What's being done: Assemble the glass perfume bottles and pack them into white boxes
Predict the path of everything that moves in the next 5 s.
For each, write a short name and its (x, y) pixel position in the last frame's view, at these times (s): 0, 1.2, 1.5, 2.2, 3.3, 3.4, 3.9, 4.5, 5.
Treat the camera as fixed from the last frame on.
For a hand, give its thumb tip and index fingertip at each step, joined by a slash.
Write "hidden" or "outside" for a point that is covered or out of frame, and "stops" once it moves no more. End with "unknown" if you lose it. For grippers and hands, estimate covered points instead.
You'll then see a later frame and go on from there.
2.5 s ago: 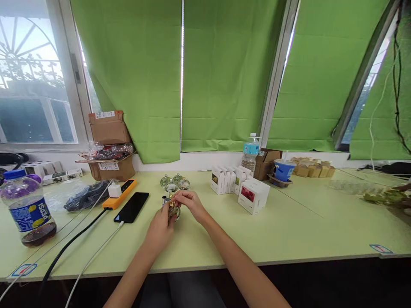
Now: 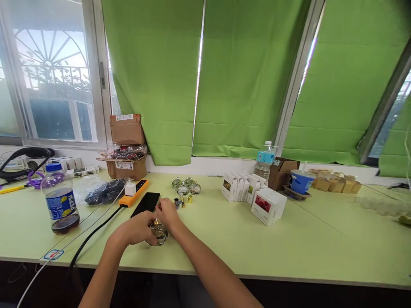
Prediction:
round glass perfume bottle: (158, 233) (187, 218) (187, 218) (209, 229) (207, 230) (207, 230) (207, 229) (209, 227) (193, 223)
small gold spray pump: (157, 221) (188, 208) (187, 207) hidden hidden hidden hidden (211, 218) (194, 212)
left hand: (154, 242)/(157, 234) (189, 225)/(189, 215) (189, 224)/(188, 216) (213, 238)/(210, 221) (211, 237)/(210, 221) (211, 237)/(210, 222) (210, 237)/(211, 222) (210, 237)/(211, 220) (197, 229)/(196, 220)
right hand: (159, 207)/(159, 207) (191, 205)/(194, 217) (194, 205)/(196, 220) (227, 219)/(225, 221) (211, 218)/(206, 214) (211, 219)/(207, 215) (211, 219)/(206, 216) (222, 218)/(210, 210) (211, 208)/(206, 206)

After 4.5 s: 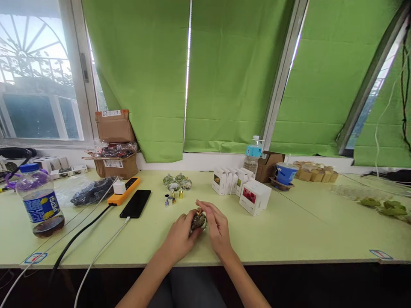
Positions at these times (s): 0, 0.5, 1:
round glass perfume bottle: (198, 221) (182, 218) (182, 215)
small gold spray pump: (199, 211) (184, 207) (183, 205)
left hand: (199, 230)/(200, 214) (186, 223)/(186, 215) (184, 221)/(182, 212)
right hand: (208, 211)/(197, 204) (199, 202)/(195, 201) (180, 193)/(182, 192)

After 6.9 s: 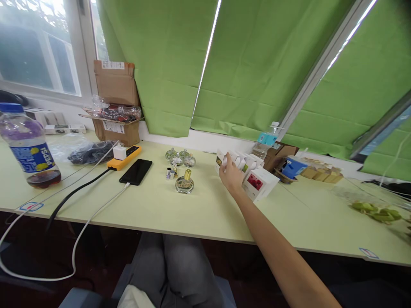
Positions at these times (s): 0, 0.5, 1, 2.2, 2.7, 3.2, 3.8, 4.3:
round glass perfume bottle: (184, 185) (184, 185) (184, 185) (183, 185) (183, 185) (179, 186) (175, 181) (172, 182)
gold perfume cap: (187, 175) (187, 175) (187, 175) (186, 175) (185, 175) (177, 175) (163, 172) (159, 175)
white perfume box with yellow picture: (220, 162) (219, 165) (218, 165) (216, 169) (208, 171) (197, 169) (194, 175) (188, 178)
right hand: (223, 166)/(229, 154) (223, 167)/(230, 156) (223, 168)/(229, 156) (223, 167)/(223, 168) (219, 168)/(218, 166) (203, 177)/(200, 176) (188, 191)/(186, 187) (194, 186)/(188, 172)

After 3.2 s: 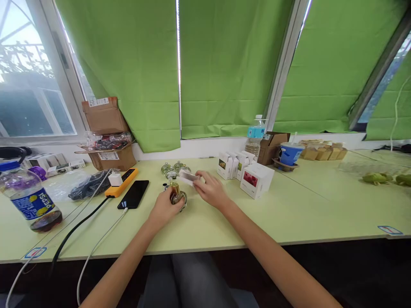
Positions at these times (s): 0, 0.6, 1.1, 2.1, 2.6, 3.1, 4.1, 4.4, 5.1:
round glass perfume bottle: (179, 199) (174, 195) (171, 196) (167, 194) (169, 200) (169, 199) (176, 203) (174, 205) hidden
gold perfume cap: (175, 188) (159, 189) (157, 192) (152, 193) (157, 197) (158, 197) (171, 204) (168, 205) hidden
white perfume box with yellow picture: (189, 179) (188, 186) (184, 190) (184, 196) (182, 198) (182, 198) (187, 202) stops
left hand: (184, 199)/(180, 198) (176, 189)/(174, 188) (172, 190)/(170, 192) (167, 189)/(163, 189) (172, 192)/(169, 193) (173, 192)/(167, 193) (184, 208)/(184, 205) (184, 212)/(186, 208) (178, 203)/(179, 201)
right hand: (197, 185)/(194, 185) (186, 203)/(183, 199) (192, 196)/(183, 183) (180, 212)/(181, 186) (179, 216)/(180, 187) (178, 216)/(179, 189) (184, 219)/(183, 194) stops

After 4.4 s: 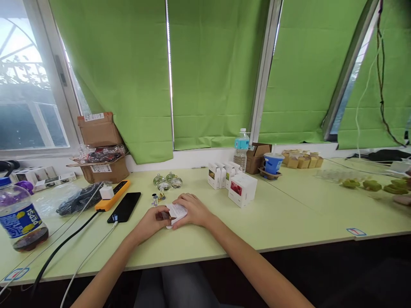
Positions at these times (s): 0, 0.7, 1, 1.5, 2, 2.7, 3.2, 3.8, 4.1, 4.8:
white perfume box with yellow picture: (177, 214) (177, 213) (175, 202) (173, 210) (174, 210) (179, 226) (179, 232) stops
left hand: (174, 222)/(175, 219) (168, 213)/(170, 211) (168, 211)/(162, 194) (167, 212)/(160, 195) (169, 211)/(165, 195) (180, 238)/(176, 230) (182, 243)/(179, 230) (180, 241)/(180, 233) (180, 243)/(179, 234) (179, 245)/(181, 234)
right hand: (174, 230)/(173, 205) (173, 229)/(172, 206) (175, 206)/(174, 197) (182, 199)/(175, 194) (179, 204)/(176, 204) (189, 233)/(181, 213) (186, 238)/(179, 219) (181, 236)/(179, 224) (181, 239)/(178, 217) (181, 240)/(176, 223)

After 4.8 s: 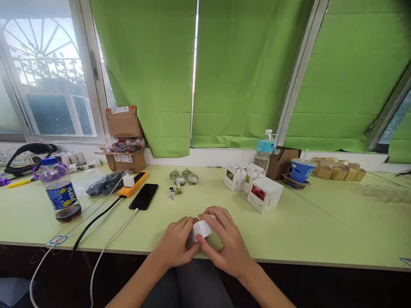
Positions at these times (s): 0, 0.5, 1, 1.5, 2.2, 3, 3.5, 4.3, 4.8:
white perfume box with yellow picture: (202, 229) (202, 227) (199, 229) (203, 230) (205, 244) (201, 222) (246, 202) (254, 198) (253, 195)
left hand: (197, 242)/(200, 231) (197, 241)/(198, 229) (197, 241)/(201, 225) (199, 241)/(201, 223) (195, 250)/(204, 235) (199, 230)/(200, 219) (195, 226)/(196, 217) (195, 230)/(199, 224) (196, 231)/(202, 228)
right hand: (203, 236)/(198, 219) (201, 237)/(198, 212) (207, 233)/(198, 221) (207, 230)/(206, 228) (203, 240)/(204, 237) (202, 228)/(201, 217) (246, 198)/(255, 196) (253, 196)/(264, 185) (252, 192)/(261, 184)

